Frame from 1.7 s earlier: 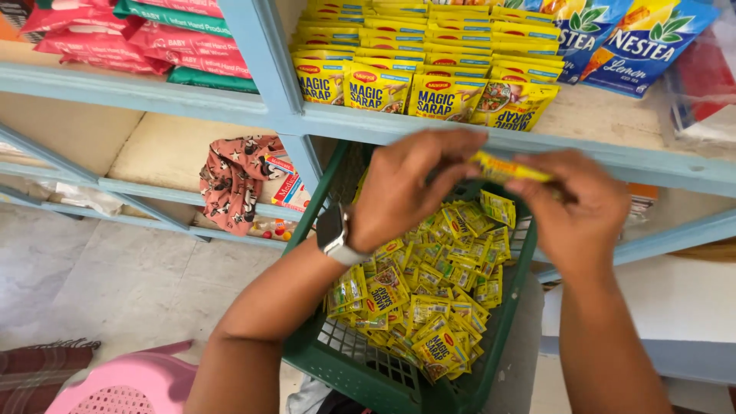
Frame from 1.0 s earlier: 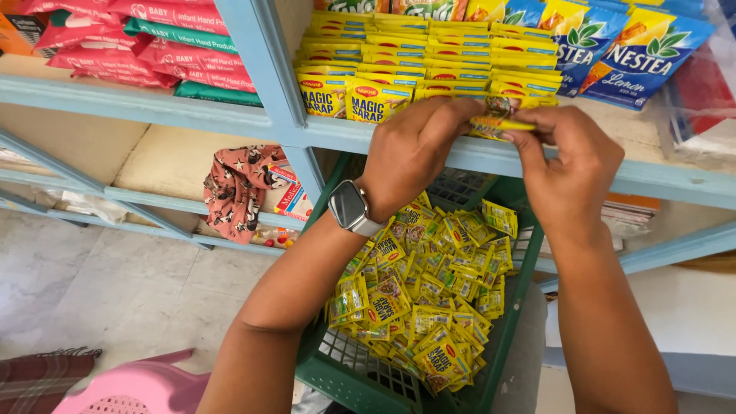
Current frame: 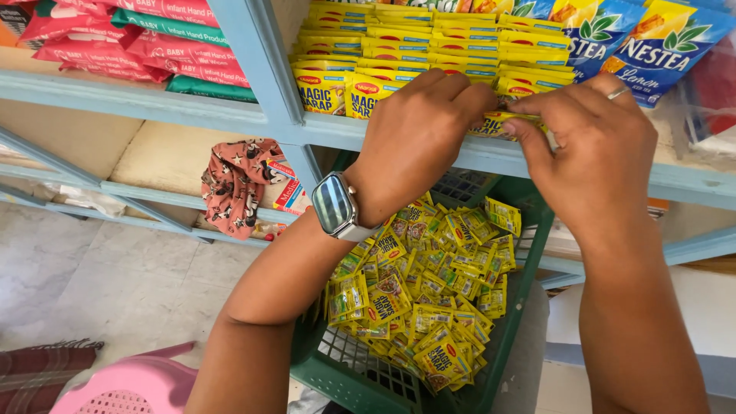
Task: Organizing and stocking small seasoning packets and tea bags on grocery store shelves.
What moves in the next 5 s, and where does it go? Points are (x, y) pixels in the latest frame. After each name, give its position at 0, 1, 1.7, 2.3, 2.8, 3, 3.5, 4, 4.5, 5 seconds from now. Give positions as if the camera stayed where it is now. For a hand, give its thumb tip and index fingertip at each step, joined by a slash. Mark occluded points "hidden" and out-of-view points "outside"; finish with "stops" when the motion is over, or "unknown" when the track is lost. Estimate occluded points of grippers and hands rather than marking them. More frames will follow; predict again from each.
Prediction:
left hand: (476, 116)/(484, 104) (474, 102)/(477, 95) (501, 194)/(501, 115) (480, 173)/(481, 98) (478, 172)/(475, 97) (473, 171)/(470, 97) (477, 171)/(470, 95) (482, 173)/(483, 100) (445, 238)/(464, 219) (416, 277)/(428, 249)
right hand: (513, 125)/(527, 115) (523, 107)/(532, 108) (603, 87)/(609, 37) (648, 36)/(565, 21) (641, 17)/(537, 15) (634, 12)/(539, 17) (614, 17)/(545, 16) (712, 35)/(617, 7) (547, 241)/(521, 229) (649, 88)/(664, 72)

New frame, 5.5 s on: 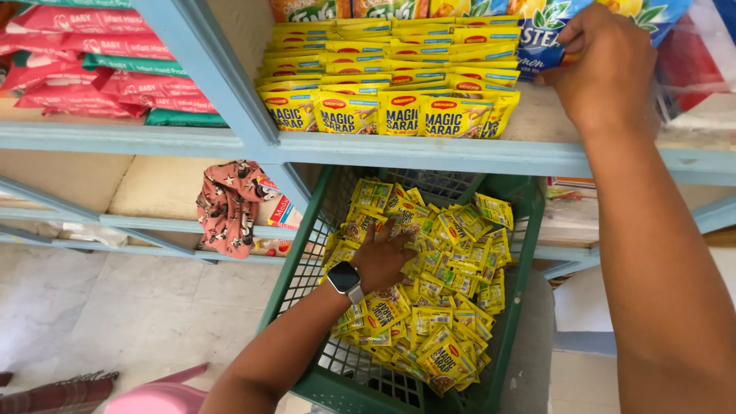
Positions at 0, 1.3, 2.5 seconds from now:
left hand: (404, 282)/(416, 254) (407, 288)/(414, 261) (445, 303)/(449, 294)
right hand: (542, 76)/(569, 51) (608, 77)/(603, 75) (468, 304)/(443, 290)

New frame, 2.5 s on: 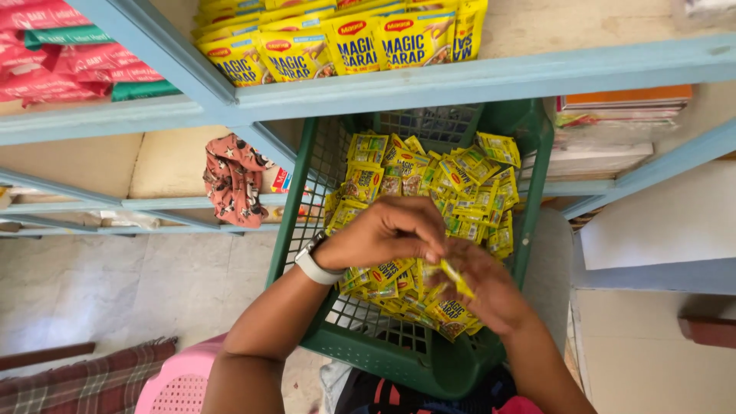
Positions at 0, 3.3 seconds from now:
yellow Magic Sarap seasoning packet: (455, 278) outside
left hand: (436, 259)/(440, 250) outside
right hand: (472, 258)/(447, 246) outside

